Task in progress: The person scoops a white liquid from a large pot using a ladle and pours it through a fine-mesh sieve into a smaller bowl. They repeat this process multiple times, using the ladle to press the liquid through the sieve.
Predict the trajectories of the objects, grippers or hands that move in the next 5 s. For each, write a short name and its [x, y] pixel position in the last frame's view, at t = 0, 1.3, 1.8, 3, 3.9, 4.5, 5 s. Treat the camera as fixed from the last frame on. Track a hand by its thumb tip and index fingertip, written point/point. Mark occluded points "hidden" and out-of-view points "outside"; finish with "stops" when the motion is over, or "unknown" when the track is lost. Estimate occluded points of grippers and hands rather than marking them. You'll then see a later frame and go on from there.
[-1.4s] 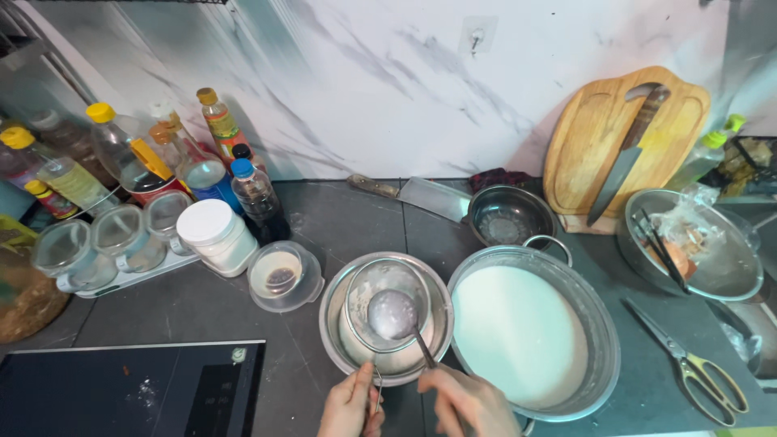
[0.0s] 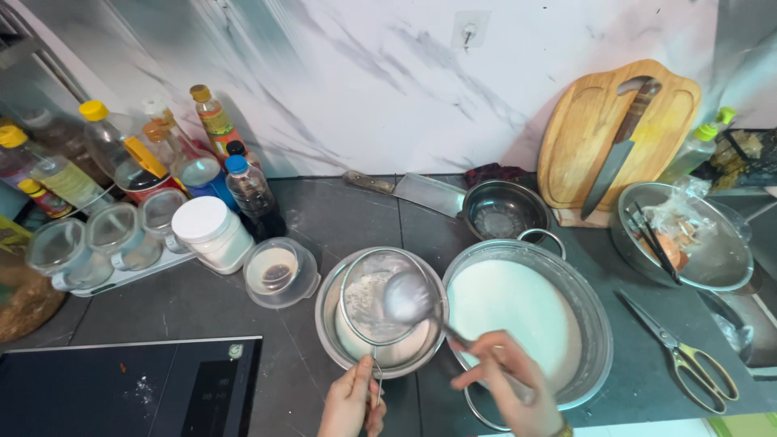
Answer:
metal ladle: [429, 311] [522, 298] [563, 323] [504, 293] [502, 338] [426, 306] [413, 328]
fine-mesh sieve: [382, 299] [388, 302] [387, 305] [387, 308] stops
left hand: [366, 355]/[374, 389] [371, 355]/[376, 392] [373, 357]/[380, 393] [371, 361]/[381, 397] [372, 360]/[379, 396] [380, 360]/[387, 397] [376, 366]/[386, 404]
right hand: [483, 349]/[474, 358] [536, 350]/[529, 328] [571, 368]/[563, 338] [510, 302]/[499, 299] [557, 352]/[540, 351] [468, 326]/[451, 326] [463, 340]/[448, 346]

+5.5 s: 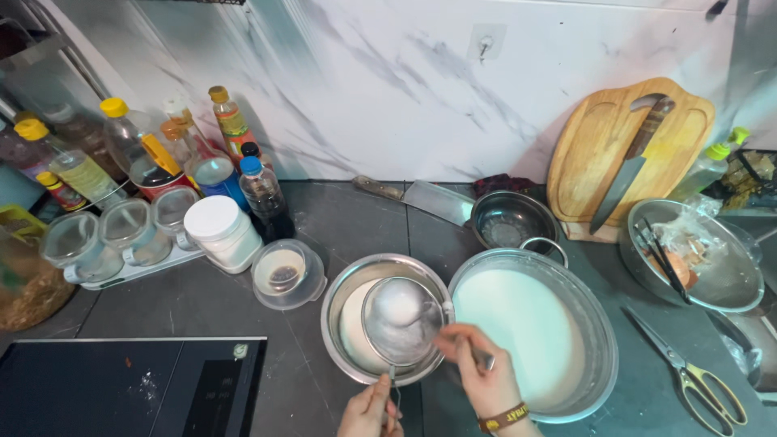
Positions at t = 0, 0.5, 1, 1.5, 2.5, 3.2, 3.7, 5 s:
metal ladle: [420, 317] [424, 332] [421, 313] [430, 318] [416, 307] [441, 307] [418, 325] [415, 308]
fine-mesh sieve: [401, 322] [395, 316] [402, 315] [404, 318] [405, 309] [409, 317] [394, 306] [390, 296]
left hand: [386, 371]/[392, 407] [372, 370]/[379, 408] [381, 367]/[386, 404] [384, 368]/[388, 407] [385, 361]/[391, 397] [387, 366]/[387, 407] [372, 353]/[377, 390] [345, 325]/[320, 355]
right hand: [459, 335]/[443, 334] [473, 343]/[454, 348] [451, 373]/[431, 387] [468, 342]/[447, 339] [475, 311]/[464, 309] [457, 295]/[460, 303] [437, 305]/[443, 318] [436, 289]/[436, 303]

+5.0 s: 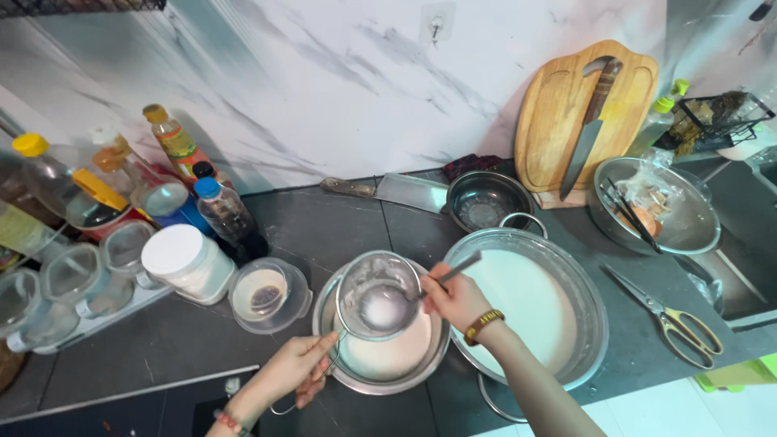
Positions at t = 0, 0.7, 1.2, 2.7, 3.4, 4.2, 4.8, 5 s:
metal ladle: [407, 302] [406, 296] [399, 280] [416, 310] [411, 313] [523, 279] [489, 335] [495, 336]
fine-mesh sieve: [379, 295] [374, 293] [370, 273] [385, 306] [386, 300] [379, 271] [384, 274] [385, 276]
left hand: [339, 333]/[318, 369] [328, 312]/[306, 333] [328, 301]/[310, 326] [361, 356]/[328, 384] [366, 351]/[336, 377] [361, 319]/[333, 342] [364, 324]/[335, 346] [365, 326]/[335, 348]
right hand: [425, 279]/[427, 293] [439, 279]/[434, 284] [436, 262]/[429, 273] [456, 306]/[446, 311] [446, 331]/[433, 325] [543, 296]/[538, 290] [541, 330]/[521, 337] [556, 331]/[531, 337]

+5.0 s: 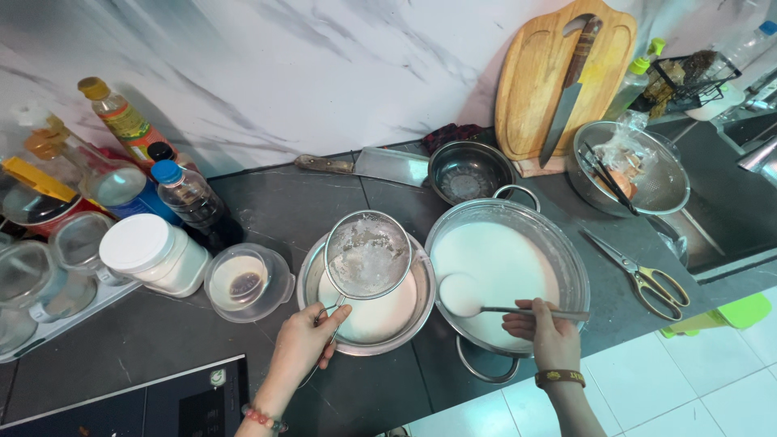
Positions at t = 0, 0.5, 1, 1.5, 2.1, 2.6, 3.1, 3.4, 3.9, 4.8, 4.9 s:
metal ladle: [480, 306] [457, 260] [394, 279] [396, 260] [400, 256] [394, 278] [383, 257] [387, 252] [413, 280] [486, 249] [518, 252]
fine-mesh sieve: [368, 255] [372, 266] [370, 265] [372, 268] [367, 266] [360, 270] [366, 261] [365, 261] [374, 275] [371, 275] [368, 273]
left hand: [350, 307]/[321, 331] [354, 316]/[327, 340] [355, 313]/[326, 342] [356, 326]/[322, 339] [337, 345]/[322, 338] [332, 348]/[306, 340] [341, 342]/[317, 328] [331, 345]/[310, 329] [340, 358]/[323, 347] [347, 360]/[327, 349] [349, 357]/[327, 348]
right hand: [538, 297]/[514, 305] [524, 248]/[502, 255] [431, 279]/[418, 282] [427, 260]/[417, 264] [426, 258]/[419, 258] [428, 267]/[417, 274] [409, 260]/[399, 261] [416, 245]/[404, 255] [444, 267]/[436, 278] [554, 253]/[528, 256] [561, 258]/[541, 262]

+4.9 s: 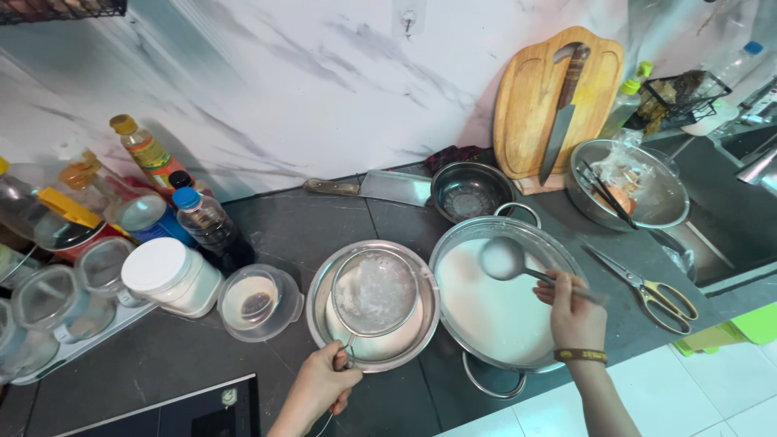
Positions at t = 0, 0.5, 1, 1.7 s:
metal ladle: [521, 268] [476, 282] [507, 276] [550, 315]
right hand: [563, 273]/[544, 277] [497, 296]/[487, 300] [517, 292]/[512, 281] [599, 283]/[599, 290]

